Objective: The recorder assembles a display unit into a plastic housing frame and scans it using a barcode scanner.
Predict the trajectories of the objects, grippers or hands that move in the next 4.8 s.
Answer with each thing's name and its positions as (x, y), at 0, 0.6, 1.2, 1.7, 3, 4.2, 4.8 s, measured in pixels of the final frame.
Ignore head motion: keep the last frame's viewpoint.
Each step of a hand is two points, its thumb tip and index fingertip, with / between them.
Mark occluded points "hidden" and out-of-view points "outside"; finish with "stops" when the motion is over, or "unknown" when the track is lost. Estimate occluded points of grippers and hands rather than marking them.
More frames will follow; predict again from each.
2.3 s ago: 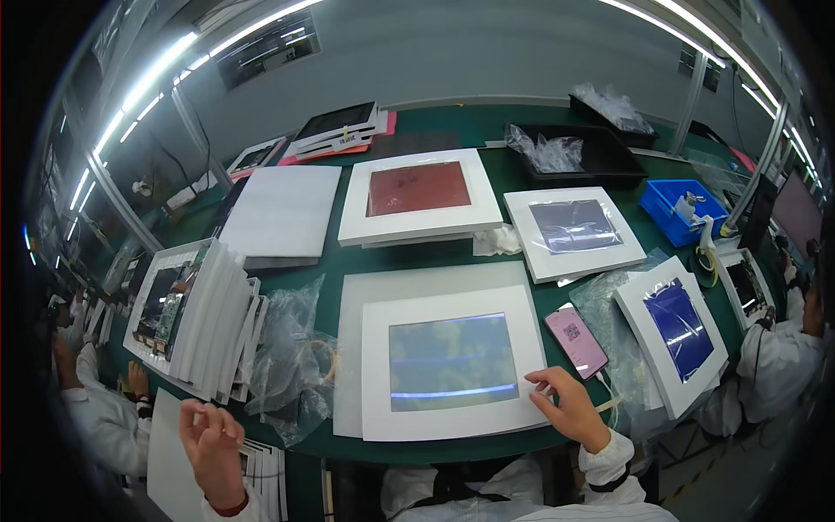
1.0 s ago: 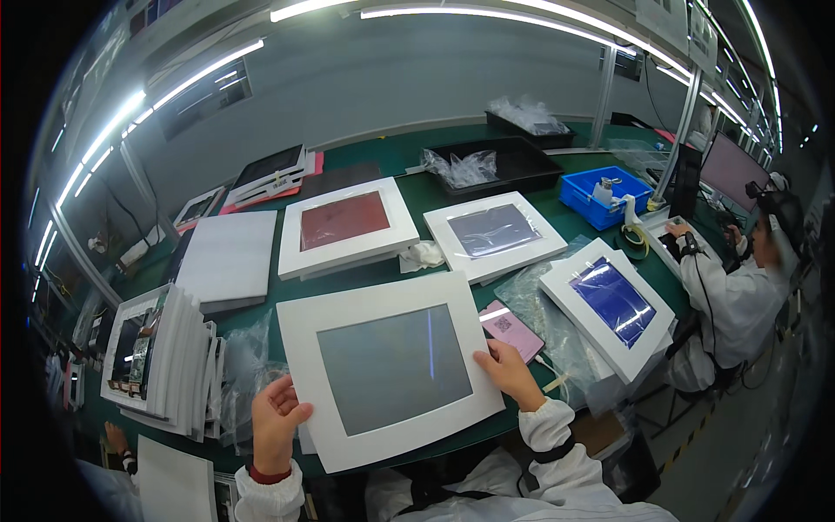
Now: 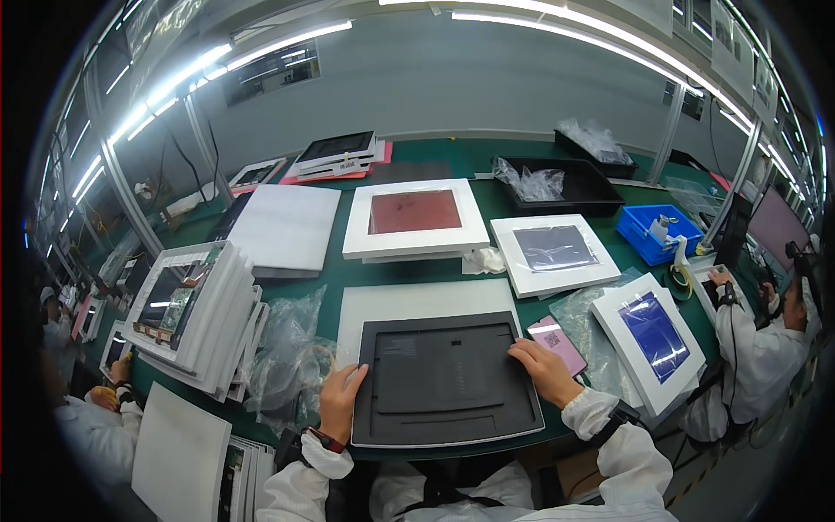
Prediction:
black plastic stand plate: (470, 369) (467, 370) (467, 370) (467, 370) (352, 314) (342, 317) (342, 317)
black plastic stand plate: (277, 390) (277, 390) (277, 390) (277, 390) (271, 396) (283, 379) (296, 370)
small clear plastic bag: (279, 382) (279, 382) (279, 382) (279, 382) (270, 385) (268, 365) (269, 357)
left hand: (359, 388)/(365, 366) (431, 434)/(430, 422) (471, 452)/(469, 423) (470, 448)/(465, 423) (311, 408)/(287, 388) (238, 371)/(231, 377) (221, 362)/(212, 365)
right hand: (530, 364)/(515, 351) (484, 352)/(478, 337) (469, 341)/(458, 325) (467, 337)/(458, 324) (370, 297)/(375, 294) (309, 363)/(299, 374) (323, 360)/(316, 363)

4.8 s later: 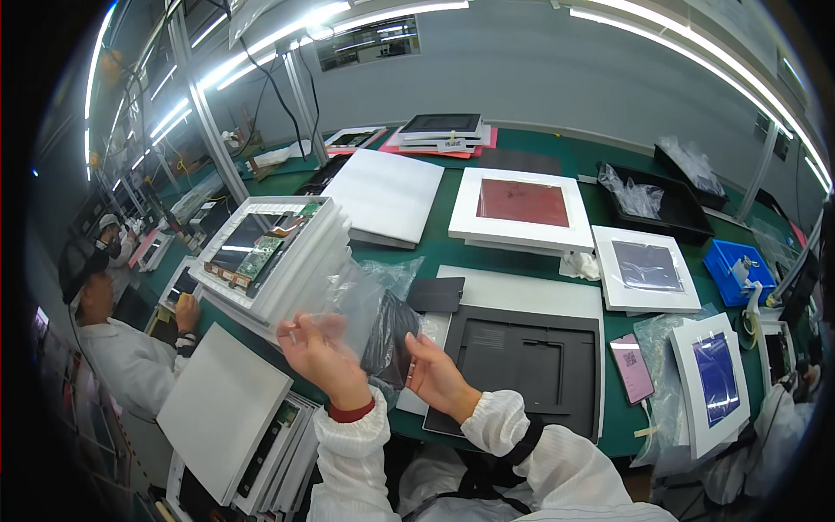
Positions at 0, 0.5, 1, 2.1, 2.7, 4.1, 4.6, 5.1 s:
black plastic stand plate: (390, 342) (393, 343) (409, 353) (532, 340) (541, 356) (539, 373) stops
small clear plastic bag: (361, 322) (360, 328) (360, 332) (362, 361) (362, 361) (362, 361) (362, 361) hidden
left hand: (301, 318)/(290, 319) (303, 306)/(297, 304) (289, 319)/(283, 317) (500, 367)/(511, 355) (516, 381)/(513, 365) (536, 382)/(536, 351) (475, 381)/(477, 350) (429, 323)/(449, 292)
right hand: (410, 334)/(401, 336) (417, 335)/(407, 334) (441, 327)/(425, 333) (552, 321)/(533, 310) (558, 329)/(548, 310) (537, 346)/(552, 302) (526, 429)/(531, 409) (524, 449)/(518, 436)

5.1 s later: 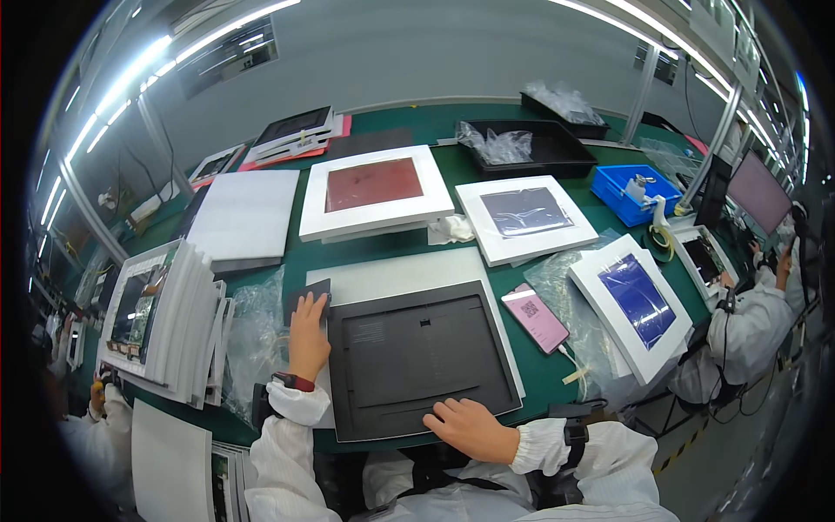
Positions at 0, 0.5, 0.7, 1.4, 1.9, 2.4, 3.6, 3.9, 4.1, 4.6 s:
white-framed display panel: hidden hidden hidden hidden (375, 304) (404, 271) (418, 345) stops
black plastic rear housing: (417, 360) (417, 360) (417, 360) (419, 359) (375, 290) hidden hidden hidden hidden hidden
black plastic stand plate: (311, 298) (309, 292) (280, 280) (271, 358) (264, 361) stops
left hand: (316, 332)/(324, 297) (311, 315)/(324, 288) (281, 297)/(283, 274) (254, 363)/(238, 342) (322, 324)/(320, 303) (311, 294)/(310, 284) (334, 342)/(334, 342) (320, 355)/(317, 344) (319, 388)/(314, 377) (306, 400)/(306, 397)
right hand: (453, 431)/(439, 421) (450, 429)/(435, 417) (449, 429)/(436, 418) (453, 425)/(441, 416) (452, 300)/(442, 276) (487, 260)/(489, 239) (493, 313)/(500, 300) (519, 356)/(522, 333) (521, 378)/(527, 359) (522, 376)/(530, 367)

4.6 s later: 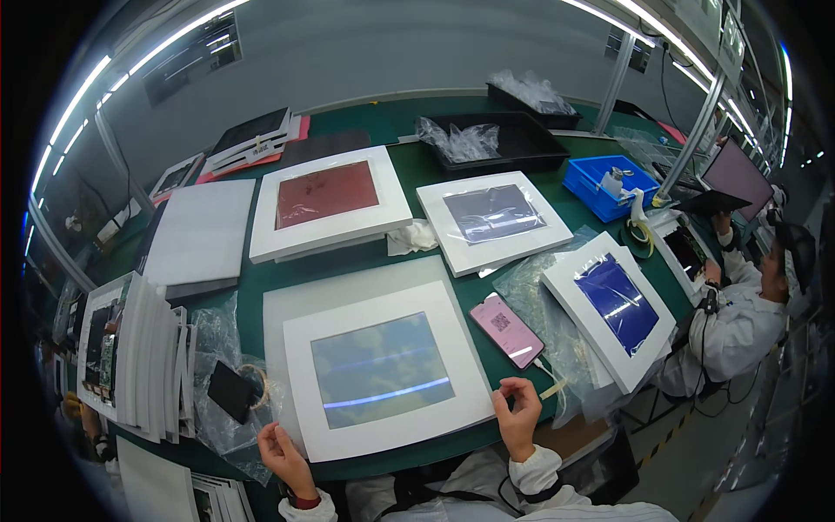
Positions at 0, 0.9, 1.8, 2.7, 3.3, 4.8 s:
right hand: (496, 393)/(504, 383) (498, 394)/(507, 384) (502, 391)/(518, 411) (511, 361)/(536, 321) (512, 353)/(539, 320) (566, 406)/(570, 392)

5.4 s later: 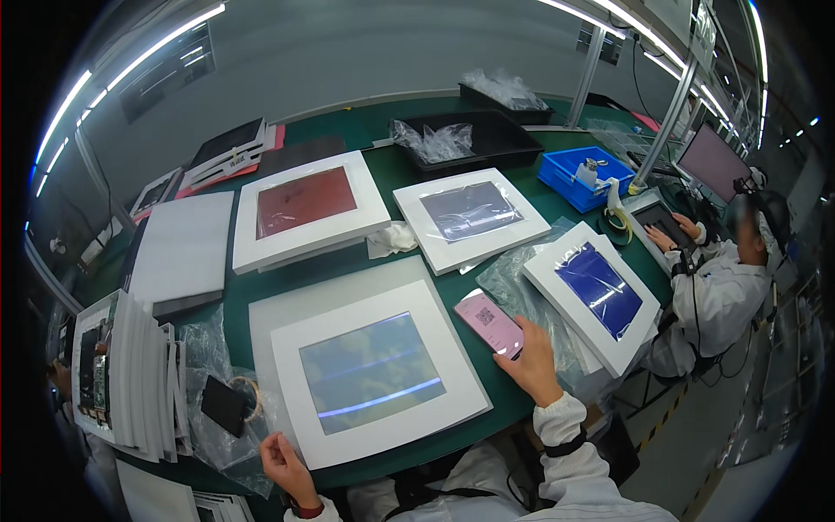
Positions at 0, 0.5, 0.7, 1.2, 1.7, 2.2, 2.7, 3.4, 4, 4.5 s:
left hand: (280, 437)/(281, 435) (281, 438)/(282, 437) (283, 437)/(284, 435) (283, 438)/(284, 436) (282, 436)/(283, 435) (283, 437)/(285, 436) (284, 437)/(285, 435) (295, 434)/(293, 427) stops
right hand: (501, 356)/(520, 318) (500, 358)/(518, 322) (498, 370)/(510, 363) (492, 381)/(506, 398) (490, 382)/(505, 399) (492, 381)/(507, 398) stops

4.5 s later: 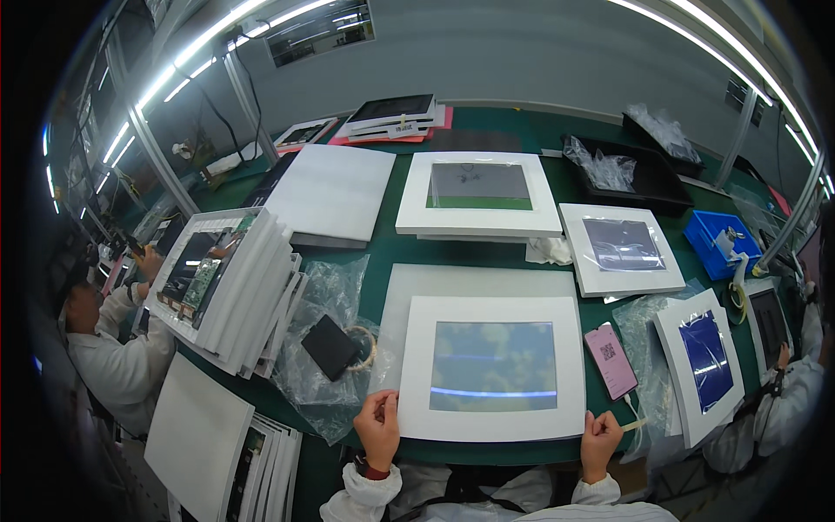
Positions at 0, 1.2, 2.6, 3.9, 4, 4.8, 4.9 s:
white-framed display panel: (494, 365) (494, 365) (469, 337) (326, 318) stops
left hand: (392, 397)/(393, 394) (383, 397)/(387, 395) (427, 429)/(400, 396) (372, 421)/(351, 405) stops
right hand: (589, 412)/(598, 431) (585, 413)/(593, 432) (588, 379)/(566, 384) (404, 327)/(419, 297) (405, 326)/(421, 295) (406, 318)/(417, 286) (406, 319)/(417, 287)

